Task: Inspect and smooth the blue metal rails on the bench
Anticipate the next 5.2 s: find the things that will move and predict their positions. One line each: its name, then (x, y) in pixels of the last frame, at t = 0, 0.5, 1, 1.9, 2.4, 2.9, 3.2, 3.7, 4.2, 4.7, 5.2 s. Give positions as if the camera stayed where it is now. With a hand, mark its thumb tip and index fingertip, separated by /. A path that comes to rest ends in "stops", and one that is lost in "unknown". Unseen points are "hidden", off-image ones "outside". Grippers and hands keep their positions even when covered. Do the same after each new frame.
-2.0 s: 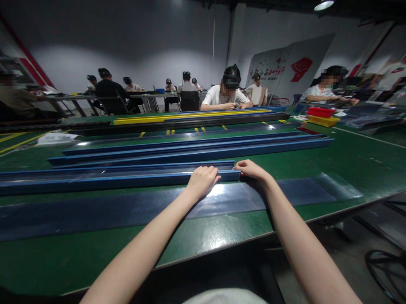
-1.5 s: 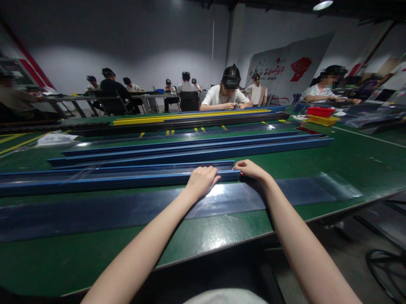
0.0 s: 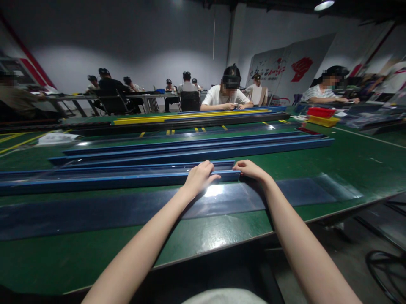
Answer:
left hand: (219, 177)/(212, 174) (219, 177)/(211, 174) (218, 178)/(212, 174) (219, 177)/(213, 175) (219, 178)/(214, 175) (219, 178)/(214, 175) (219, 177)/(214, 175) (212, 169)/(214, 170) (200, 162)/(204, 160) (193, 160)/(198, 160) (191, 163)/(190, 168)
right hand: (234, 169)/(234, 172) (233, 169)/(235, 172) (236, 168)/(234, 170) (236, 168)/(234, 170) (236, 168)/(234, 170) (235, 168)/(233, 171) (237, 165)/(237, 167) (227, 159)/(233, 170) (217, 163)/(220, 170) (215, 163)/(218, 170) (207, 164)/(212, 170)

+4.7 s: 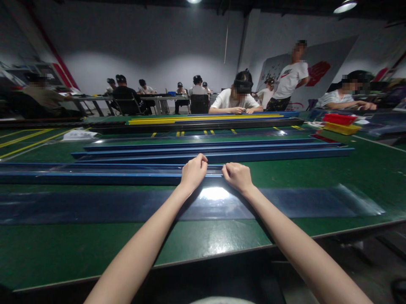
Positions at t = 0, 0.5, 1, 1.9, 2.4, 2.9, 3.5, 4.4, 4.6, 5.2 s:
long blue channel rail with clear film: (131, 175) (129, 174) (128, 175) (135, 174) (141, 174) stops
left hand: (202, 162)/(207, 163) (200, 165)/(198, 170) (199, 165)/(197, 170) (212, 172)/(205, 173) (214, 181)/(207, 174) (214, 180)/(208, 176) (215, 180)/(207, 177) (215, 180)/(207, 178) (215, 180)/(207, 176) (215, 180)/(206, 174)
right hand: (224, 166)/(226, 174) (216, 168)/(220, 173) (214, 168)/(218, 173) (226, 164)/(229, 173) (236, 163)/(240, 174) stops

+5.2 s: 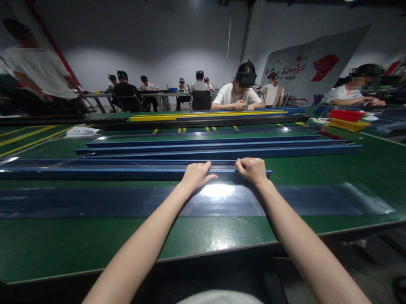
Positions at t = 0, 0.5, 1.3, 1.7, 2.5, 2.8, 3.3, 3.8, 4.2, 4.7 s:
long blue channel rail with clear film: (143, 171) (143, 170) (144, 171) (144, 170) (150, 171) (151, 171) (151, 170) (151, 170) (153, 170) (158, 170)
right hand: (238, 160)/(241, 170) (238, 160)/(240, 170) (227, 161)/(230, 169) (227, 160)/(229, 168) (244, 158)/(245, 168) (244, 158)/(246, 167) (240, 157)/(242, 166) (230, 159)/(232, 168) (234, 159)/(236, 168) (243, 158)/(244, 168)

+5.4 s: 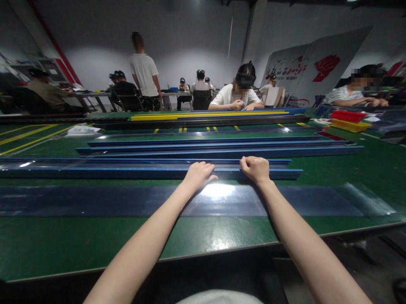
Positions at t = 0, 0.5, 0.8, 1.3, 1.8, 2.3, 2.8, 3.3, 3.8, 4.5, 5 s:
right hand: (243, 158)/(245, 168) (243, 158)/(244, 168) (243, 158)/(244, 168) (243, 159)/(244, 168) (243, 158)/(245, 168) (240, 159)/(243, 167) (230, 161)/(233, 169) (228, 161)/(230, 169) (229, 161)/(232, 171) (234, 160)/(237, 170) (237, 160)/(240, 170)

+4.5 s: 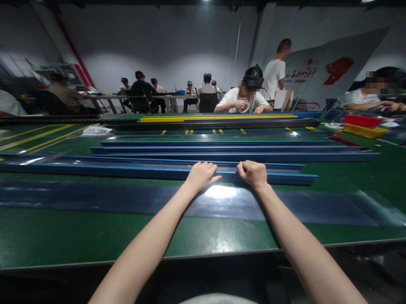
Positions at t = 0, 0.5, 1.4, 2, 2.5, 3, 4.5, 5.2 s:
long blue channel rail with clear film: (168, 170) (171, 171) (171, 171) (174, 171) (175, 171) (176, 171) (180, 171) (180, 172)
right hand: (240, 163)/(243, 173) (243, 163)/(246, 173) (232, 174)/(234, 176) (240, 174)/(243, 176) (230, 176)/(233, 176) (233, 176)/(237, 177) (236, 177)/(234, 173) (235, 178)/(231, 172)

